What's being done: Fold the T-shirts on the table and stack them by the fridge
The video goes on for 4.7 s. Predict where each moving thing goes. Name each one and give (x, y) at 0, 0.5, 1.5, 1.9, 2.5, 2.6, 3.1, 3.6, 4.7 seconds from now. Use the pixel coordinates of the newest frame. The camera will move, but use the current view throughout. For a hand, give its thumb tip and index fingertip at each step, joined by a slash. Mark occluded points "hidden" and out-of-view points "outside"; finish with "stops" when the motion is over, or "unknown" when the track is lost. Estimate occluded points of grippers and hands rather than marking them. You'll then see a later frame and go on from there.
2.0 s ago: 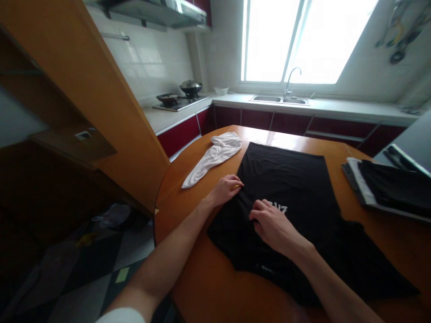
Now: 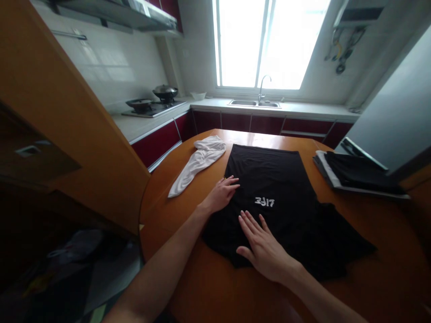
left hand: (235, 192)/(242, 188) (230, 195)/(237, 183) (243, 193)/(242, 179) (241, 195)/(243, 182) (244, 197)/(247, 181) (245, 198)/(248, 182) (246, 198)/(249, 185) (245, 197)/(249, 184) (288, 228)/(289, 229)
right hand: (237, 249)/(237, 219) (249, 238)/(244, 217) (263, 218)/(262, 205) (264, 216)/(263, 203) (326, 200)/(325, 192) (356, 210)/(359, 203) (356, 233)/(356, 233) (309, 207)/(306, 208) (321, 192)/(313, 187)

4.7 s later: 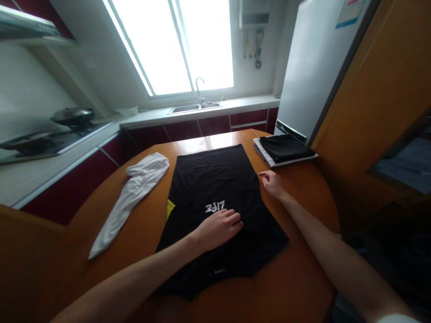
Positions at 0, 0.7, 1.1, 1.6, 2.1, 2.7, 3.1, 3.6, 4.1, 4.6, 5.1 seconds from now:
left hand: (238, 228)/(240, 227) (239, 193)/(238, 192) (231, 189)/(229, 189) (190, 197)/(192, 197) (185, 203)/(190, 200) (213, 246)/(225, 230) (213, 240)/(223, 229) (208, 228)/(217, 221) (195, 210)/(196, 197) (200, 215)/(202, 196) (208, 231)/(216, 210)
right hand: (263, 177)/(257, 175) (255, 178)/(250, 176) (254, 177)/(252, 174) (247, 185)/(247, 174) (241, 193)/(243, 180) (241, 192)/(241, 181) (258, 178)/(259, 169) (252, 186)/(252, 175) (247, 184)/(248, 172) (242, 190)/(242, 175) (231, 219)/(222, 204)

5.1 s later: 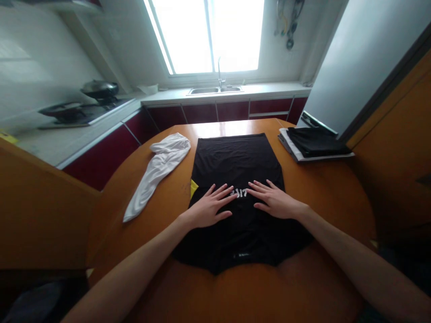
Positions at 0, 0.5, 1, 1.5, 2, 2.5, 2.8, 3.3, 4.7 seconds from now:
left hand: (231, 214)/(239, 195) (226, 197)/(232, 183) (225, 198)/(225, 183) (225, 198)/(225, 183) (225, 198)/(226, 183) (225, 197)/(227, 181) (224, 195)/(226, 181) (215, 188)/(222, 180) (181, 256)/(196, 246)
right hand: (254, 206)/(244, 190) (260, 188)/(252, 174) (260, 187)/(261, 172) (269, 175)/(272, 165) (261, 181)/(263, 166) (261, 180)/(262, 168) (264, 176)/(263, 167) (274, 171)/(270, 164) (305, 244)/(289, 238)

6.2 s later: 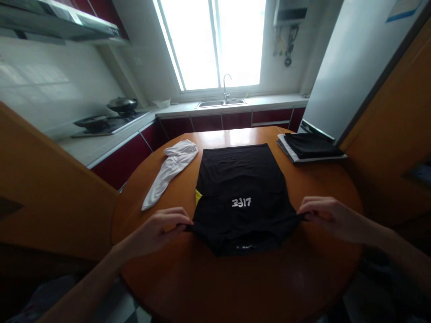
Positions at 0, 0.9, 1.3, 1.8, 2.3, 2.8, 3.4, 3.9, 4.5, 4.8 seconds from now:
black printed T-shirt: (241, 193) (238, 174) stops
left hand: (184, 224)/(192, 226) (203, 172)/(202, 171) (205, 171)/(206, 167) (228, 184)/(226, 173) (235, 189)/(235, 178) (203, 174)/(203, 175) (204, 172)/(204, 171) (230, 189)/(229, 177) (233, 181)/(235, 176) (237, 184)/(237, 176)
right hand: (304, 213)/(299, 220) (272, 163)/(272, 164) (271, 164)/(270, 164) (253, 180)/(256, 171) (250, 184)/(249, 175) (275, 170)/(276, 171) (277, 167)/(277, 166) (249, 184)/(250, 174) (248, 178)/(247, 174) (241, 184)/(242, 173)

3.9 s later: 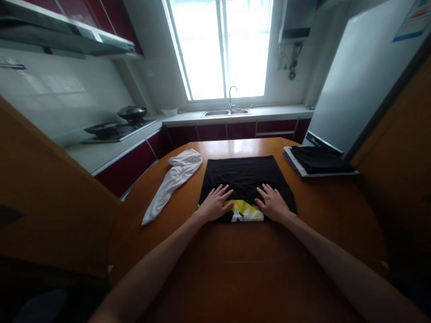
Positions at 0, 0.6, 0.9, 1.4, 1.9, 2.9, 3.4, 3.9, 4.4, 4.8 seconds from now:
left hand: (235, 204)/(235, 191) (238, 196)/(240, 190) (243, 199)/(243, 190) (245, 201)/(244, 188) (245, 200)/(243, 188) (240, 192)/(239, 183) (231, 188)/(226, 181) (222, 208)/(223, 194) (197, 222)/(204, 207) (197, 221)/(210, 219)
right hand: (255, 199)/(257, 188) (254, 193)/(253, 188) (247, 199)/(248, 187) (248, 196)/(252, 185) (255, 191)/(258, 181) (267, 186)/(272, 178) (267, 187)/(274, 180) (272, 200)/(265, 188) (287, 212)/(280, 202) (296, 218)/(287, 216)

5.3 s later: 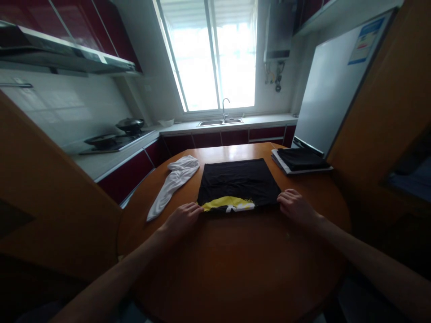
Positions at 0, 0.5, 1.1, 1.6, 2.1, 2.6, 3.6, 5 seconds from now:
black printed T-shirt: (238, 186) (239, 216) (238, 212) (238, 208) (238, 206) (238, 206) (239, 206) (235, 208)
left hand: (197, 213)/(204, 213) (174, 246)/(183, 247) (196, 196)/(201, 196) (199, 194)/(204, 194) (220, 196)/(222, 188) (236, 205)/(236, 195) (239, 209)/(239, 197) (224, 198)/(221, 190)
right hand: (282, 203)/(279, 206) (309, 228)/(307, 231) (269, 185)/(266, 186) (266, 182)/(263, 183) (252, 190)/(250, 184) (244, 198)/(246, 187) (243, 204)/(242, 191) (261, 186)/(266, 179)

